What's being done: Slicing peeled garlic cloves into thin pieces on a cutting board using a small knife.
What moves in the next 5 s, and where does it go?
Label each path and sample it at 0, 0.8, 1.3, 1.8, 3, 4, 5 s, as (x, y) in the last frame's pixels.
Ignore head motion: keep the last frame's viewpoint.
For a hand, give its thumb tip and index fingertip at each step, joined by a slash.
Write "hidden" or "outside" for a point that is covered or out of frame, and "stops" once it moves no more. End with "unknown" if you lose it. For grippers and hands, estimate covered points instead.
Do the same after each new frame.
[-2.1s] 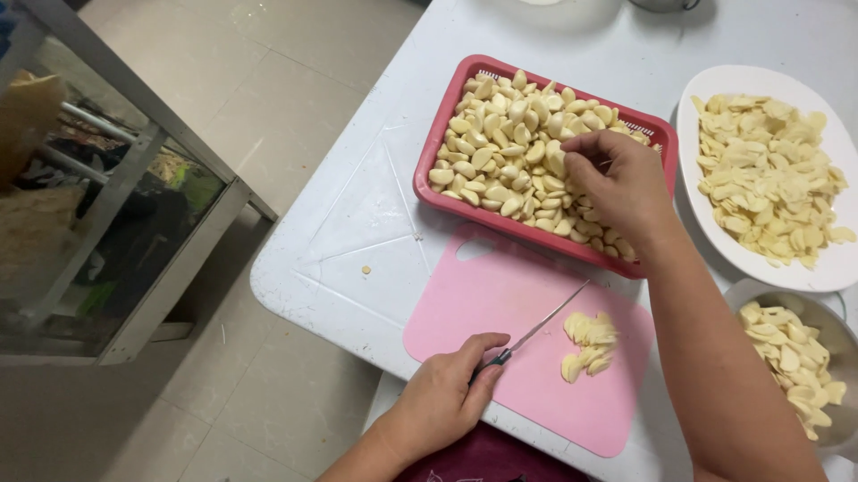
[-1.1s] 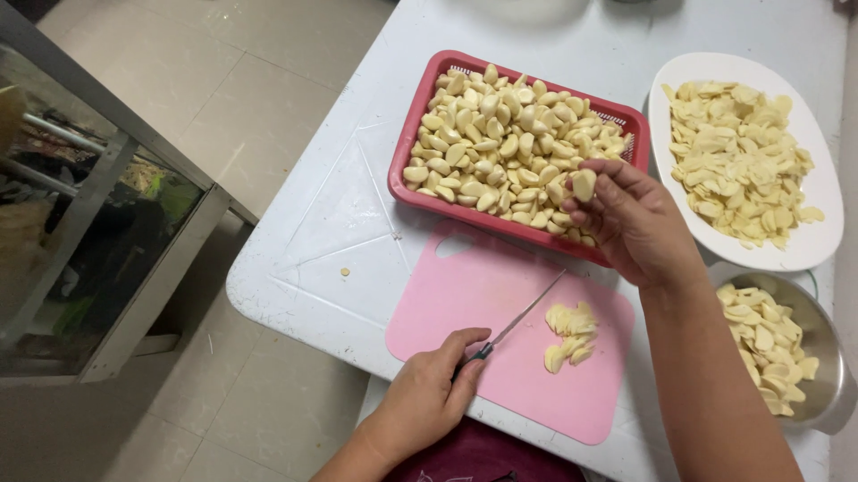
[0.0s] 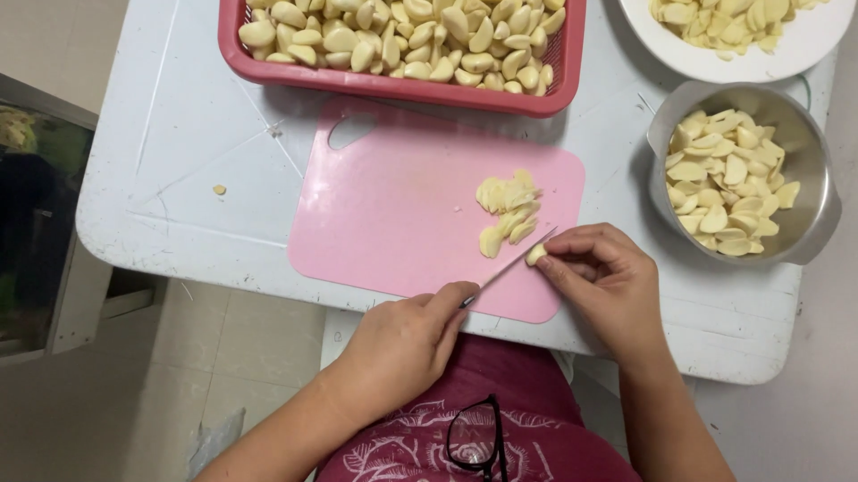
small knife with dark handle: (491, 280) (501, 278) (503, 280) (504, 278) (505, 274) (504, 281) (508, 272)
left hand: (461, 319)/(473, 291) (462, 324)/(477, 292) (460, 329)/(479, 293) (462, 328)/(480, 290) (457, 328)/(477, 288) (455, 338)/(476, 295) (452, 327)/(481, 287)

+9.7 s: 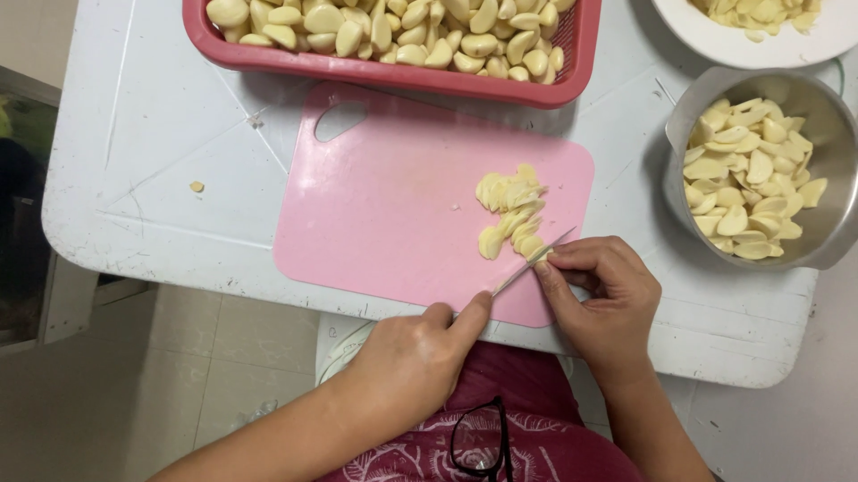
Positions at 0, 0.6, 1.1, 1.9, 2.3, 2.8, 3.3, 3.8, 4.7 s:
small knife with dark handle: (513, 278) (510, 285) (506, 290) (512, 280) (508, 281) (503, 279) (487, 259) (487, 271) (488, 262)
left hand: (444, 345)/(483, 294) (457, 343)/(480, 301) (450, 350)/(476, 306) (442, 347)/(481, 294) (439, 350)/(478, 298) (436, 341)/(471, 297) (451, 285)/(461, 268) (453, 291)/(464, 265) (455, 286)/(467, 258)
right hand: (541, 264)/(552, 259) (540, 266)/(551, 263) (540, 266)/(550, 265) (542, 264)/(551, 263) (541, 264)/(551, 260) (536, 266)/(543, 258) (777, 167)/(810, 153) outside (524, 0)/outside

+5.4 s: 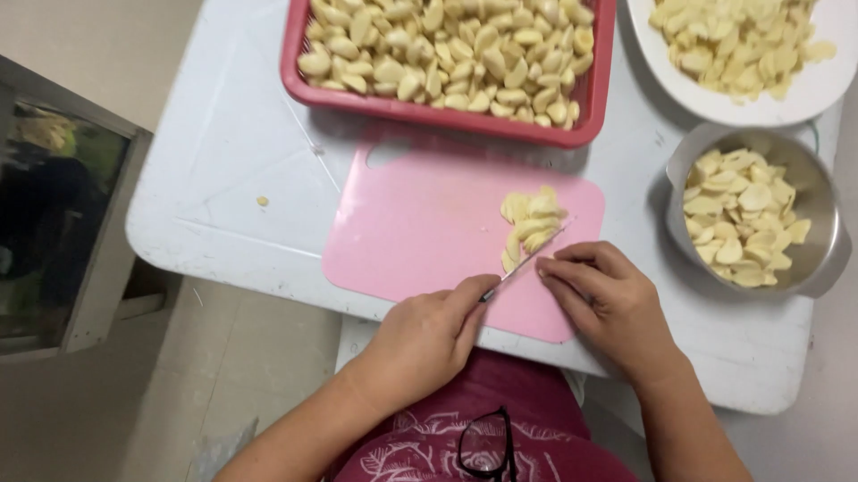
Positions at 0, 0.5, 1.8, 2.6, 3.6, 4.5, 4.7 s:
small knife with dark handle: (507, 277) (522, 279) (522, 284) (528, 285) (519, 287) stops
left hand: (484, 313)/(496, 280) (482, 330)/(496, 292) (476, 337)/(498, 298) (479, 341)/(502, 296) (472, 341)/(494, 301) (464, 350)/(488, 308) (467, 347)/(491, 305)
right hand: (548, 279)/(541, 264) (554, 272)/(560, 270) stops

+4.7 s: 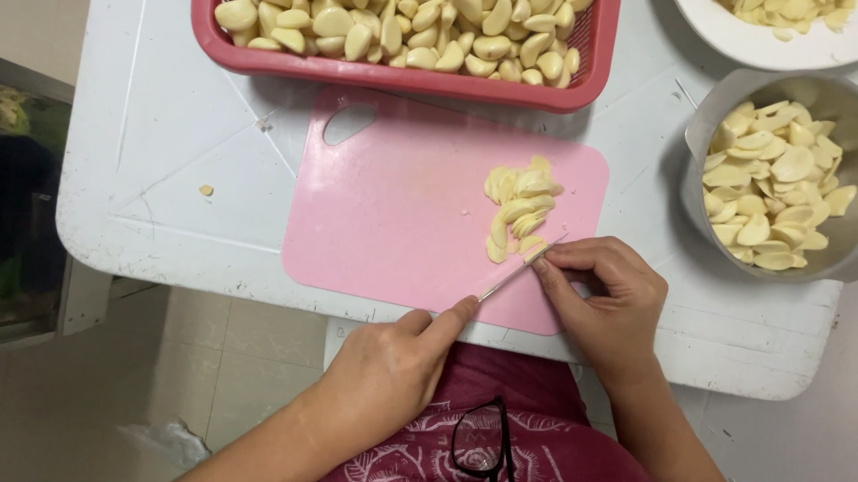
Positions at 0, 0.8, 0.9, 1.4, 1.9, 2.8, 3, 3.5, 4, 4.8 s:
left hand: (445, 344)/(470, 298) (452, 330)/(478, 285) (449, 332)/(477, 286) (439, 351)/(465, 306) (446, 343)/(470, 296) (450, 330)/(476, 287) (454, 329)/(475, 289) (444, 349)/(470, 303) (443, 341)/(473, 299) (458, 326)/(476, 291)

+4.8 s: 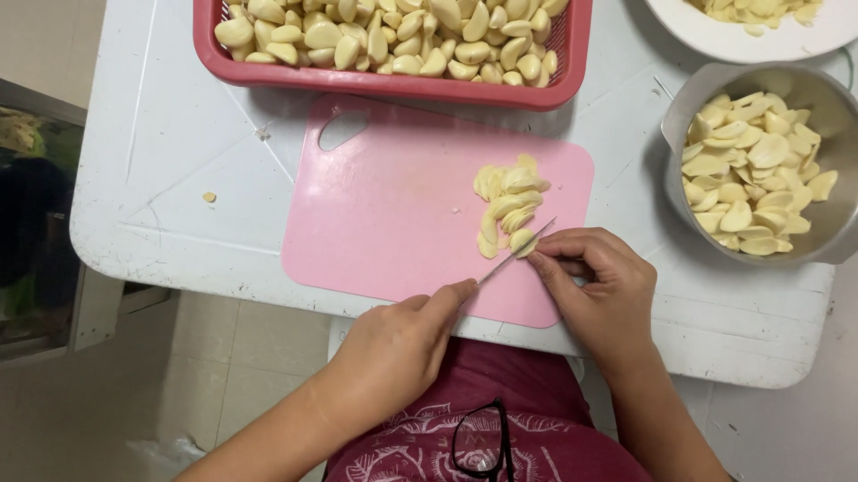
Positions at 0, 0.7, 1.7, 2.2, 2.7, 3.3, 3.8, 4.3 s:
small knife with dark handle: (497, 268) (497, 279) (497, 272) (482, 273) (484, 278) (482, 276) (485, 273) (476, 267)
peeled garlic clove: hidden hidden hidden hidden hidden outside outside (541, 176)
left hand: (452, 321)/(469, 287) (443, 342)/(468, 296) (446, 330)/(468, 288) (449, 300)/(467, 284) (450, 297)/(462, 276) stops
right hand: (532, 255)/(539, 252) (535, 253)/(543, 254) (526, 265)/(532, 251) (719, 170)/(749, 160) outside outside outside (543, 193)/(537, 154)

